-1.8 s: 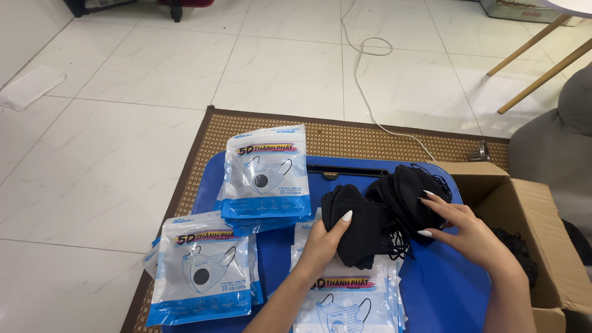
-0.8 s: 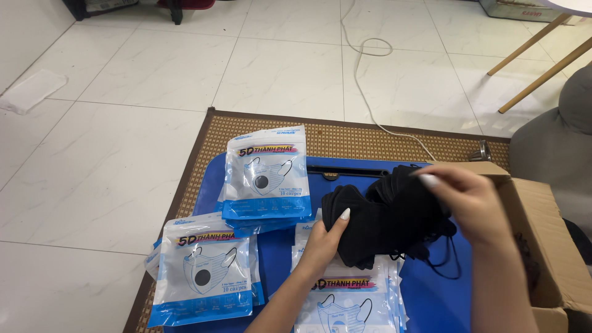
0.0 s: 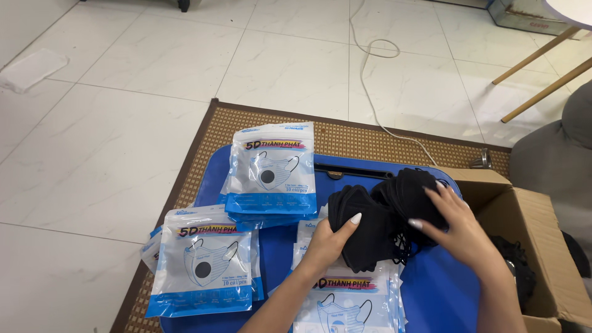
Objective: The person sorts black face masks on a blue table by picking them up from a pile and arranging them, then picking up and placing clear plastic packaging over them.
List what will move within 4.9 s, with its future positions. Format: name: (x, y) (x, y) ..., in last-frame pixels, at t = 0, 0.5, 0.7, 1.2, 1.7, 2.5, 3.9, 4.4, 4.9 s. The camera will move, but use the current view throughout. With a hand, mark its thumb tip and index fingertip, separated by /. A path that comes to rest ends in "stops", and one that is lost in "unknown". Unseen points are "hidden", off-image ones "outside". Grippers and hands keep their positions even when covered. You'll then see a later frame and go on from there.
stack of black face masks: (364, 228) (365, 229) (366, 229) (367, 230) (367, 230) (367, 230) (370, 215) (385, 212) (367, 203)
left hand: (358, 216)/(362, 213) (358, 216)/(362, 215) (359, 216)/(363, 215) (358, 217)/(362, 214) (359, 216)/(362, 213) (359, 217)/(363, 214) (365, 212)/(364, 203) (386, 197)/(384, 203) (359, 183)/(344, 148)
right hand: (418, 226)/(426, 191) (427, 234)/(425, 206) (428, 233)/(426, 207) (435, 236)/(427, 212) (430, 231)/(434, 204) (442, 234)/(434, 212) (373, 220)/(370, 170) (370, 210)/(382, 168) (364, 248)/(363, 214)

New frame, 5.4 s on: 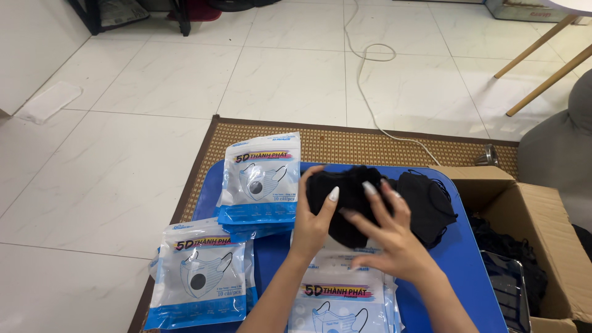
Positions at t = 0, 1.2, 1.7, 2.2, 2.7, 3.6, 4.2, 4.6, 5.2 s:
stack of black face masks: (348, 203) (409, 192) (437, 188) (454, 184) (442, 187) (396, 259) (396, 263) (397, 258) (405, 268)
blue and clear plastic mask bag: (339, 303) (339, 307) (355, 251) (336, 240) (337, 241) (344, 199) (343, 215) (344, 208) (358, 213)
left hand: (334, 191)/(324, 171) (323, 284)/(319, 260) (351, 297)/(340, 291) (339, 286)/(344, 262) (337, 274)/(344, 267) (354, 229)/(353, 232) (375, 255)/(376, 252) (370, 248)/(371, 244) (383, 258)/(385, 259)
right hand: (352, 266)/(346, 215) (413, 196)/(413, 181) (441, 193)/(443, 179) (459, 189)/(454, 174) (446, 192)/(443, 174) (400, 260)/(399, 227) (384, 258)/(379, 221) (396, 260)/(399, 218) (410, 248)/(402, 213)

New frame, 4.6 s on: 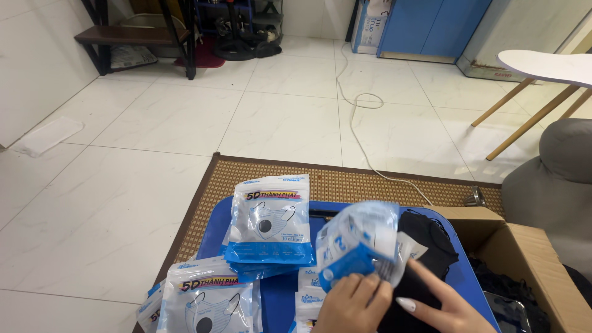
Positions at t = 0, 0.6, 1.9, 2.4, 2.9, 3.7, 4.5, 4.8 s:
stack of black face masks: (407, 301) (416, 312) (433, 318) (398, 316) (381, 302) hidden hidden hidden
blue and clear plastic mask bag: (361, 248) (374, 253) (378, 260) (362, 242) (351, 233) (367, 258) (385, 276) (420, 262)
left hand: (386, 290)/(385, 285) (400, 299)/(402, 301) (276, 259)/(314, 224) (363, 268)/(360, 242) (351, 262)/(346, 236) (362, 274)/(347, 248) (356, 276)/(367, 267) (338, 257)/(375, 314)
right hand: (406, 303)/(405, 258) (420, 290)/(408, 253) (429, 295)/(423, 268) (404, 306)/(404, 265) (386, 300)/(384, 259) (389, 295)/(384, 286) (453, 308)/(479, 242) (455, 274)/(459, 264)

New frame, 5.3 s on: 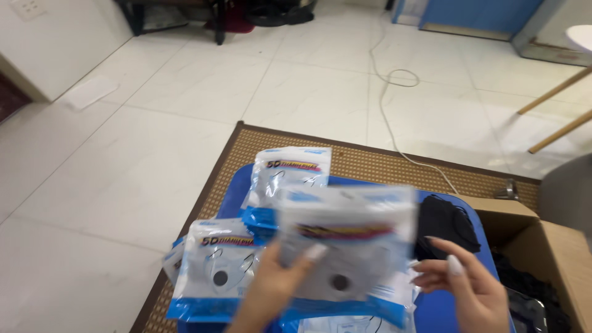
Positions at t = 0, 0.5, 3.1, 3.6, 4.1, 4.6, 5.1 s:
blue and clear plastic mask bag: (344, 254) (185, 296) (214, 278) stops
left hand: (316, 252)/(314, 230) (168, 277)/(174, 276) (359, 282)/(369, 277) (358, 284)/(368, 279) (357, 283)/(367, 279) (400, 255)/(409, 255) (393, 235)/(403, 238)
right hand: (450, 263)/(437, 244) (473, 277)/(459, 261) unknown

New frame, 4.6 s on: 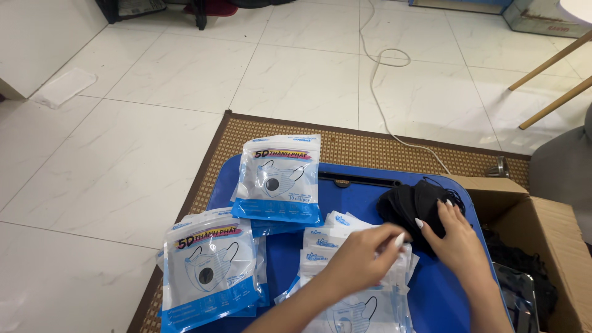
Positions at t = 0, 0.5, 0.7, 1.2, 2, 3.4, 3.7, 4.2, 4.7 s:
small stack of black face masks: (437, 205) (430, 212) (506, 195) (438, 202) (394, 202) (391, 192) (390, 192) (395, 194) (372, 209)
left hand: (397, 240)/(406, 240) (389, 220)/(399, 223) (387, 218)/(397, 220) (372, 201)/(368, 181) (369, 206)/(381, 201) (368, 205)/(371, 188) (364, 203)/(377, 195) (372, 211)/(381, 206) (342, 207)/(354, 206)
right hand: (422, 225)/(439, 201) (451, 231)/(449, 201) (518, 217)/(538, 195) (457, 207)/(462, 192) (377, 226)/(390, 194) (373, 228)/(384, 198) (388, 224)/(388, 198) (403, 224)/(395, 203) (420, 215)/(412, 199)

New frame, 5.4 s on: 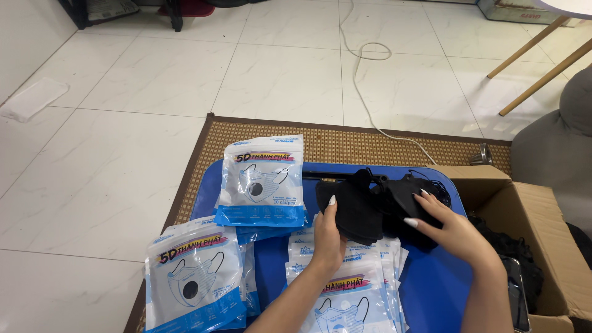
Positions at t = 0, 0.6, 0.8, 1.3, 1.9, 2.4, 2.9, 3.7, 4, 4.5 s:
black face mask: (412, 203) (458, 169) (411, 184) hidden hidden hidden hidden hidden hidden hidden
black face mask: hidden hidden hidden (417, 202) (417, 202) (415, 203) (466, 174) hidden hidden hidden
left hand: (332, 201)/(338, 199) (336, 202)/(346, 203) (336, 200)/(349, 199) (340, 203)/(350, 195) (338, 204)/(339, 198) stops
right hand: (412, 222)/(415, 195) (459, 187)/(461, 195) (425, 203)/(429, 193) (366, 240)/(359, 210) (407, 225)/(413, 194) (423, 211)/(422, 188) (483, 186)/(484, 185) (384, 211)/(379, 198) (399, 225)/(410, 192) (401, 226)/(410, 195)

